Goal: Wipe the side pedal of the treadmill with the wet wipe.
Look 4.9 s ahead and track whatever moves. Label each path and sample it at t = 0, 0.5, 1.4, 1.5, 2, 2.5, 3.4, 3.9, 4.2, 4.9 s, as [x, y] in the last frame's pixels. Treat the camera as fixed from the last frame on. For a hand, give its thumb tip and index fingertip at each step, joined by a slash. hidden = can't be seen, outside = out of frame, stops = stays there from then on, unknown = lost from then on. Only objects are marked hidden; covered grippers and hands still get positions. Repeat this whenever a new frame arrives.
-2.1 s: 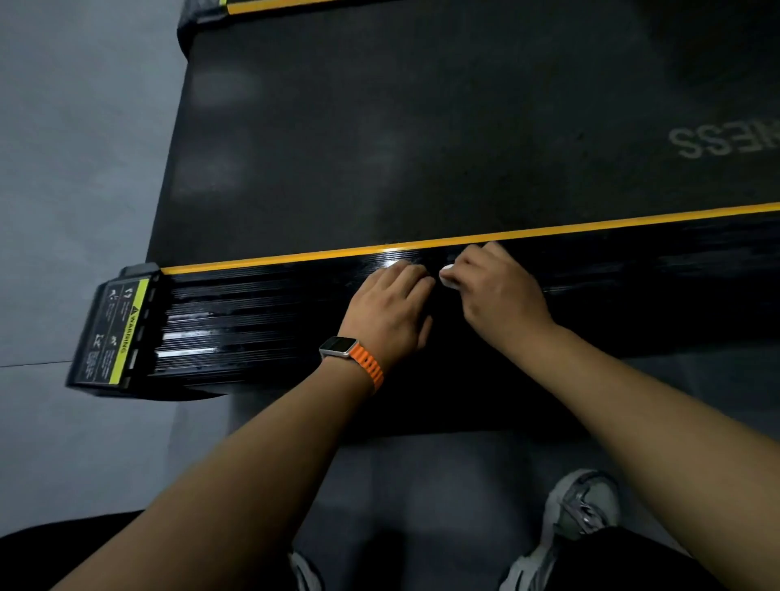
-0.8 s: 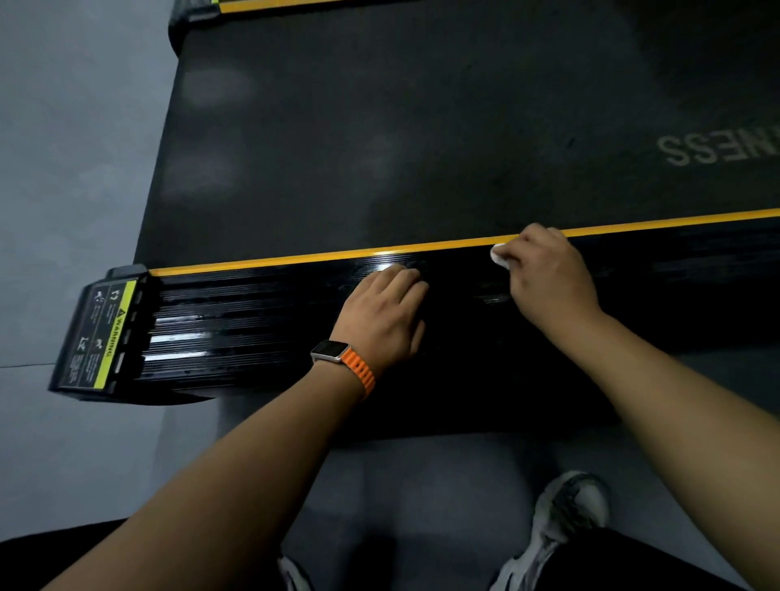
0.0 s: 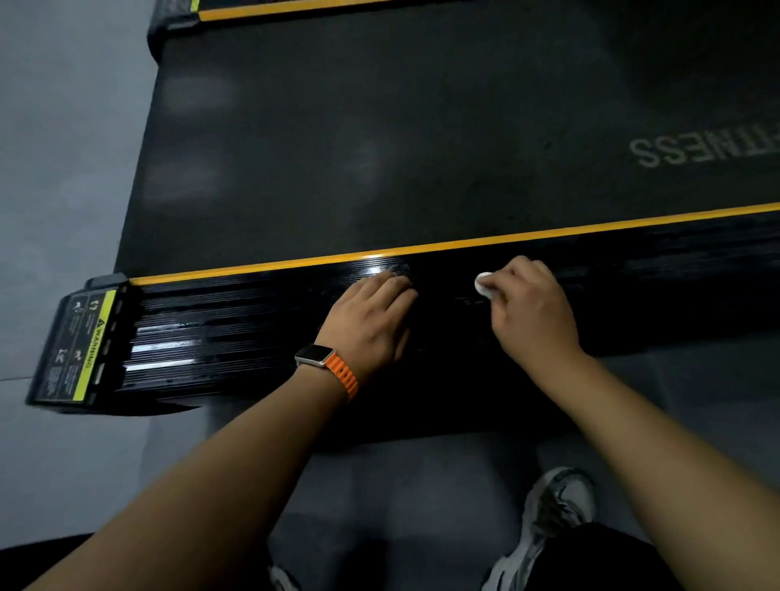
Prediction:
white wet wipe: [484, 284] [474, 301] [480, 314] [470, 325] [475, 341] [498, 337] [511, 302] [513, 284] [521, 294] [509, 259]
left hand: [406, 322]/[408, 290] [406, 322]/[408, 291] [405, 323]/[408, 290] [406, 323]/[408, 290] [406, 322]/[408, 288] [404, 320]/[406, 291] [476, 316]/[467, 286] [480, 316]/[469, 283] [478, 314]/[464, 288] [479, 312]/[466, 274]
right hand: [491, 301]/[478, 295] [486, 311]/[472, 305] [495, 327]/[482, 319] [494, 332]/[480, 324] [500, 348]/[486, 342] [516, 346]/[512, 342] [527, 314]/[515, 306] [526, 303]/[511, 293] [534, 311]/[521, 306] [521, 264]/[506, 270]

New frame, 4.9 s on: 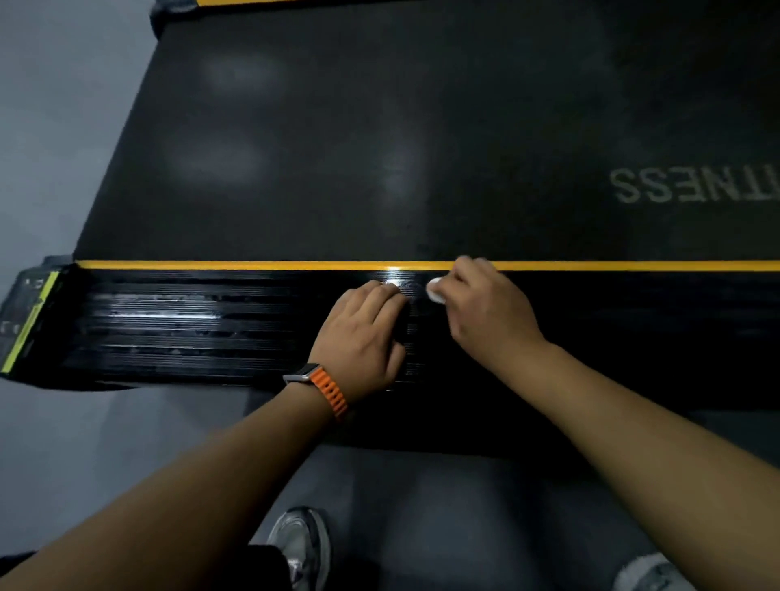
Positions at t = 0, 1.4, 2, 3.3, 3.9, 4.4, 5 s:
white wet wipe: [435, 290] [480, 287] [467, 323] [457, 371] [517, 375] [521, 346] [507, 313]
left hand: [396, 341]/[396, 298] [395, 340]/[396, 296] [393, 339]/[396, 295] [395, 338]/[395, 296] [403, 337]/[399, 299] [464, 339]/[456, 297] [465, 338]/[459, 295]
right hand: [443, 297]/[434, 300] [487, 297]/[479, 293] [491, 337]/[477, 335] [466, 386]/[460, 384] [512, 387]/[506, 387] [523, 362]/[514, 349] [516, 324]/[512, 318]

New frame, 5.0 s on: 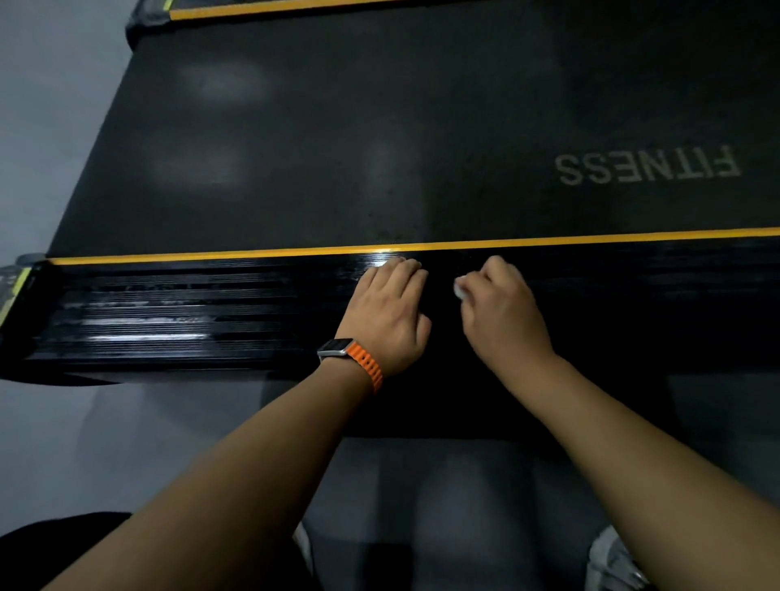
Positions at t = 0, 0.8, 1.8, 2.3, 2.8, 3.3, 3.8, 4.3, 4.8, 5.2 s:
white wet wipe: [461, 288] [459, 262] [498, 271] [513, 287] [519, 303] [516, 324] [489, 345] [552, 352] [541, 307] [531, 290]
left hand: [421, 312]/[416, 274] [421, 313]/[417, 274] [421, 311]/[418, 274] [421, 312]/[417, 274] [420, 312]/[416, 273] [420, 312]/[417, 273] [422, 313]/[417, 273] [458, 312]/[451, 279] [507, 314]/[500, 274] [507, 317]/[502, 274]
right hand: [469, 298]/[465, 292] [473, 261]/[468, 260] [509, 277]/[503, 270] [514, 305]/[507, 294] [523, 318]/[517, 307] [518, 343]/[512, 328] [502, 365]/[494, 355] [546, 354]/[547, 343] [554, 327]/[540, 312] [551, 309]/[535, 294]

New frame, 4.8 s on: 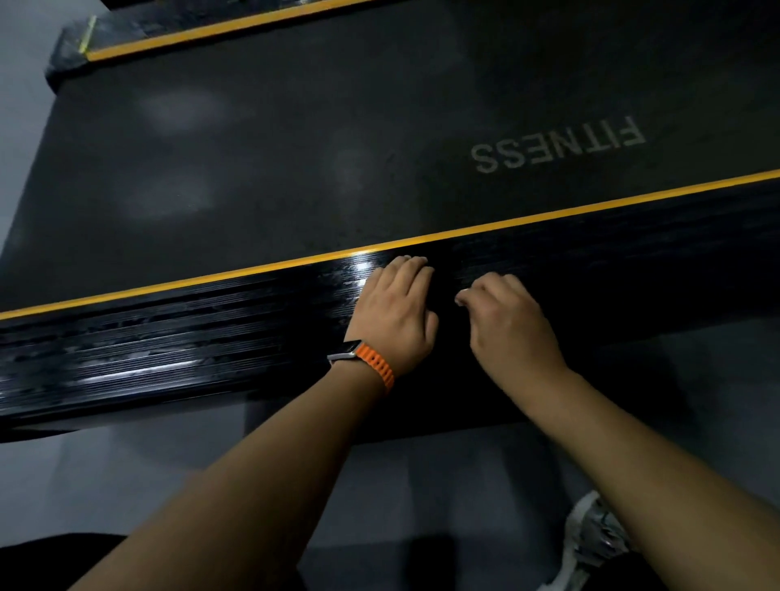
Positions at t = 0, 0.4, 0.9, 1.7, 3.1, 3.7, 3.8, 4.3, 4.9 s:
white wet wipe: [462, 296] [452, 281] [448, 265] [480, 233] [491, 285] [503, 305] [491, 315] [522, 318] [547, 315]
left hand: [429, 308]/[422, 270] [430, 311]/[424, 270] [431, 313]/[425, 271] [431, 312]/[426, 271] [432, 311]/[426, 272] [432, 310]/[426, 272] [432, 310]/[426, 272] [431, 311]/[425, 273] [456, 300]/[443, 265]
right hand: [477, 315]/[462, 301] [473, 296]/[456, 284] [468, 271]/[455, 265] [500, 255]/[480, 239] [511, 302]/[494, 289] [516, 328]/[497, 313] [516, 334]/[496, 320] [534, 335]/[522, 323] [565, 327]/[557, 319]

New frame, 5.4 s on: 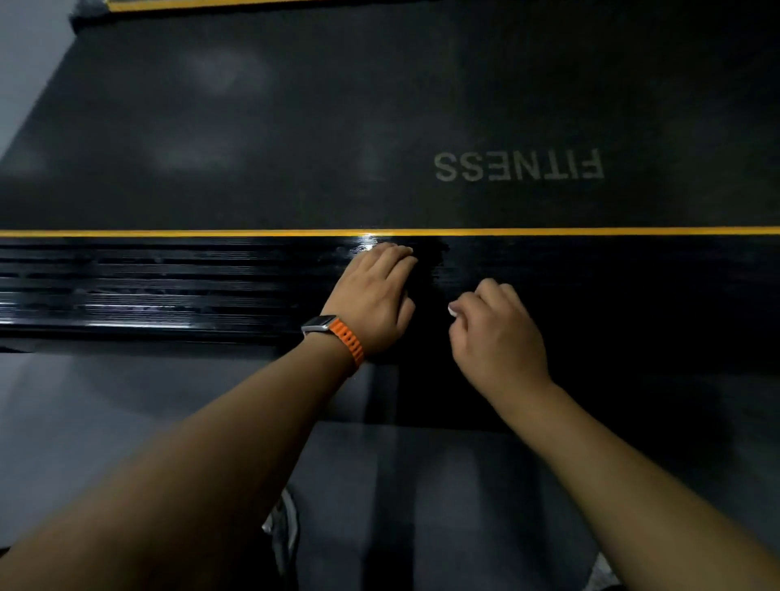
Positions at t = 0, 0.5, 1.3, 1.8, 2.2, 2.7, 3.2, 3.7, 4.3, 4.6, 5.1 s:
white wet wipe: [453, 311] [442, 293] [445, 264] [439, 250] [428, 241] [478, 239] [493, 250] [489, 269] [474, 293] [470, 306] [474, 313]
right hand: [461, 321]/[456, 315] [463, 306]/[450, 295] [463, 275]/[450, 267] [456, 265]/[444, 259] [452, 252]/[441, 246] [487, 256]/[472, 244] [504, 264]/[488, 253] [497, 292]/[481, 275] [500, 312]/[481, 298] [496, 326]/[477, 311] [490, 337]/[474, 320]

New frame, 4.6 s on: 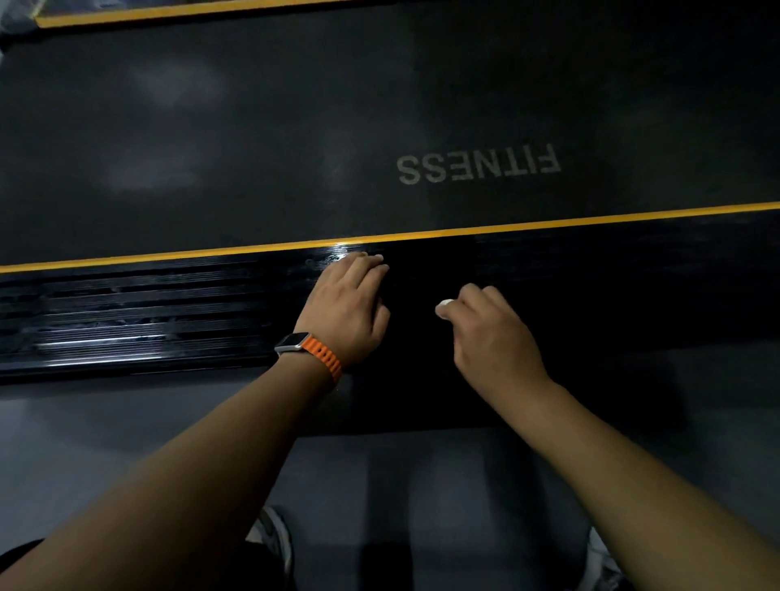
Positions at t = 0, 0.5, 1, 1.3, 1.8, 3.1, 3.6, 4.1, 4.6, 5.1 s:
white wet wipe: [445, 307] [449, 313] [470, 317] [489, 317] [501, 290] [499, 249] [492, 235] [494, 230] [507, 244] [504, 259]
left hand: [382, 302]/[379, 267] [383, 300]/[381, 267] [387, 299]/[383, 268] [443, 303]/[442, 270] [451, 304]/[447, 266] stops
right hand: [472, 324]/[452, 311] [468, 336]/[450, 321] [485, 341]/[471, 326] [503, 338]/[488, 324] [518, 310]/[503, 299] [508, 265]/[493, 257] [502, 241]/[488, 238] [512, 234]/[498, 230] [527, 257]/[509, 244] [532, 270]/[514, 259]

